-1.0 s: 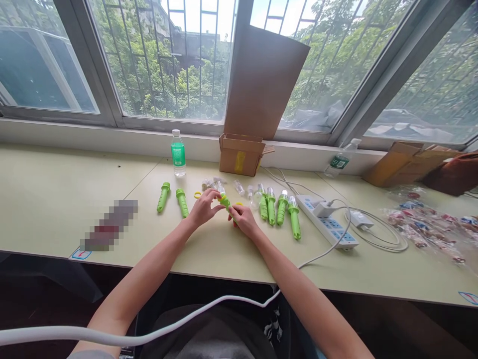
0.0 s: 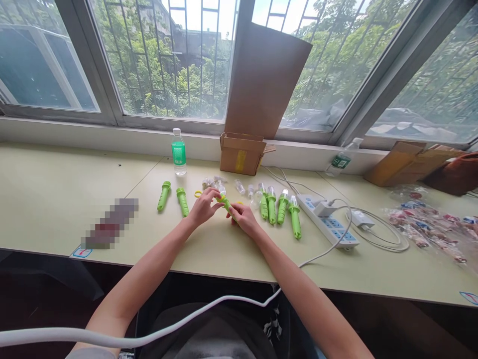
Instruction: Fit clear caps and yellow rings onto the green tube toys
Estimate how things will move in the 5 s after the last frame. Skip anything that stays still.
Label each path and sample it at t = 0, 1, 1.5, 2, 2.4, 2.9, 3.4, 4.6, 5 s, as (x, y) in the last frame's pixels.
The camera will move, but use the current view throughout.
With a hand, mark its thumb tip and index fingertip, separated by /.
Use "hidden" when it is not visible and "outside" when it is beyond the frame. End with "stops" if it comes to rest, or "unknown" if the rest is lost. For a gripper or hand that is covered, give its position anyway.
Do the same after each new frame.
right hand: (227, 208)/(226, 213) (228, 209)/(226, 210) (226, 213)/(228, 209) (229, 207)/(229, 216) (227, 211)/(229, 210) (228, 211)/(229, 205) (229, 211)/(228, 199) (227, 214)/(226, 201) (226, 215)/(223, 208)

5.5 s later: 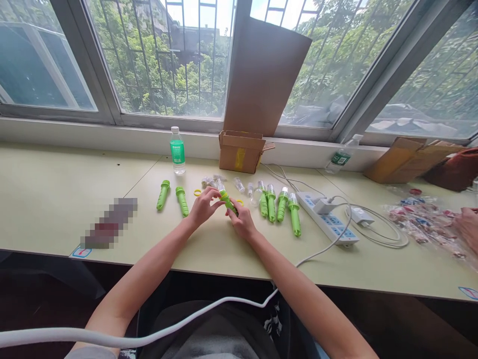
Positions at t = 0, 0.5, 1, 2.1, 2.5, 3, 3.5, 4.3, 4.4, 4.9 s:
right hand: (227, 210)/(224, 200) (225, 210)/(228, 207) (228, 208)/(225, 206) (229, 205)/(228, 213) (224, 210)/(226, 207) (226, 208)/(226, 213) (228, 206)/(225, 208) (227, 209)/(225, 207) (228, 208)/(225, 207) (227, 209)/(226, 213)

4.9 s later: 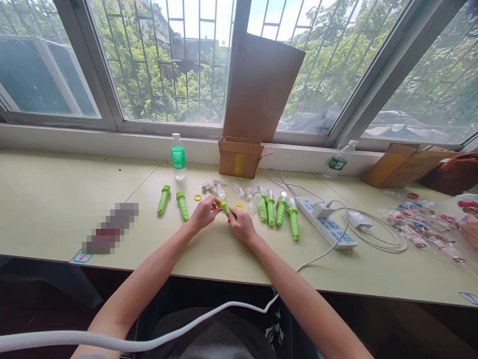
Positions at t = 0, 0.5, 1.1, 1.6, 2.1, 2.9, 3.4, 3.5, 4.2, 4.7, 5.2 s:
green tube toy: (228, 211) (229, 210) (229, 212) (228, 210) (229, 209) (230, 212) (233, 202) (233, 202) (233, 202) (231, 203) (225, 209)
small whitish insert with red base: (210, 186) (210, 186) (210, 186) (210, 186) (210, 186) (210, 186) (210, 186) (210, 186) (209, 188) (209, 189) (211, 197)
left hand: (223, 209)/(219, 207) (223, 208)/(221, 206) (220, 211)/(222, 204) (223, 208)/(220, 206) (224, 207)/(221, 205) (224, 208)/(221, 207) (220, 206)/(218, 193) (221, 208)/(220, 194) (219, 202)/(218, 190) (212, 188)/(213, 185) (215, 192)/(212, 199)
right hand: (228, 213)/(227, 217) (228, 211)/(225, 213) (226, 212)/(226, 214) (230, 209)/(227, 219) (225, 214)/(227, 211) (226, 215)/(227, 211) (235, 207)/(232, 205) (234, 207)/(232, 205) (235, 207)/(232, 203) (234, 208)/(232, 204) (228, 214)/(226, 208)

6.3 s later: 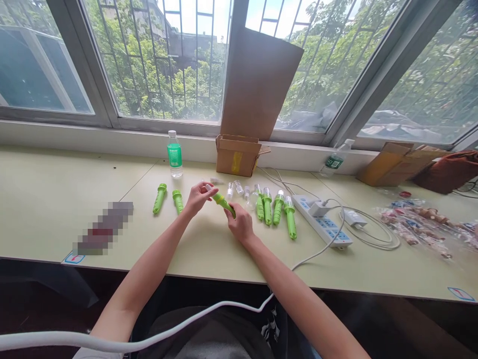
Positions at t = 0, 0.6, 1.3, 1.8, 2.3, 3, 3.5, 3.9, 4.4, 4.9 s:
small whitish insert with red base: (211, 192) (212, 192) (223, 191) (221, 191) (221, 191) (221, 191) (217, 191) (216, 192) (216, 193) hidden
clear plastic cap: (230, 190) (230, 190) hidden hidden hidden hidden (186, 178) (195, 181) (211, 189) (210, 190)
left hand: (218, 190)/(214, 188) (218, 191)/(215, 185) (227, 208)/(230, 195) unknown

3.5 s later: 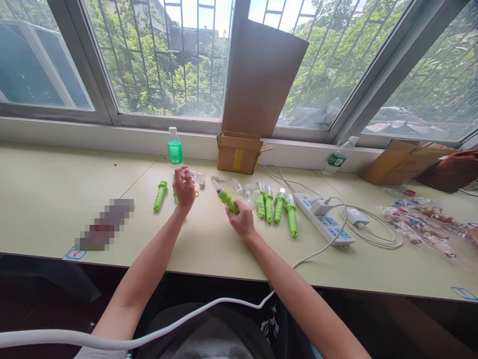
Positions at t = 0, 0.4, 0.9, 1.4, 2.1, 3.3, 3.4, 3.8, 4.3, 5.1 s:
clear plastic cap: (187, 176) (196, 178) (212, 187) (211, 187) (212, 188) (214, 186) (213, 185) (216, 185) (214, 186) (206, 184)
left hand: (187, 171)/(189, 168) (194, 174)/(196, 171) (220, 186)/(216, 180) (217, 185)/(213, 179) (218, 185)/(214, 180) (220, 185)/(217, 186) (220, 185)/(217, 186) (219, 186)/(219, 185) (220, 185)/(218, 189) (210, 181)/(211, 186)
right hand: (228, 209)/(230, 209) (227, 209)/(227, 207) (226, 209)/(230, 207) (225, 209)/(228, 206) (227, 207)/(228, 208) (227, 207)/(231, 204) (226, 207)/(229, 205) (226, 207)/(227, 208) (226, 208)/(227, 206) (218, 197)/(220, 205)

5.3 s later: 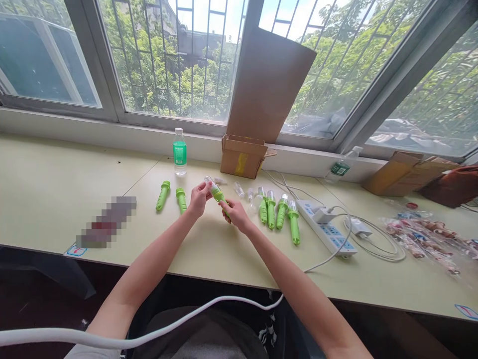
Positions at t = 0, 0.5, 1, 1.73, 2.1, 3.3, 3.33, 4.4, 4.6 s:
green tube toy: (223, 202) (221, 200) (219, 203) (218, 207) (215, 208) (220, 219) stops
clear plastic cap: (210, 183) (207, 186) (207, 187) (205, 195) (204, 194) stops
left hand: (213, 183)/(215, 185) (213, 179)/(214, 185) (217, 182)/(213, 185) (203, 174)/(204, 189) (201, 172)/(203, 189) (195, 169)/(200, 189) (195, 169)/(200, 189) (195, 170)/(201, 188) (194, 170)/(203, 184)
right hand: (221, 202)/(221, 209) (222, 206)/(224, 200) (216, 207)/(218, 214) (218, 213)/(219, 213) (215, 213)/(216, 215) (216, 214)/(212, 221) stops

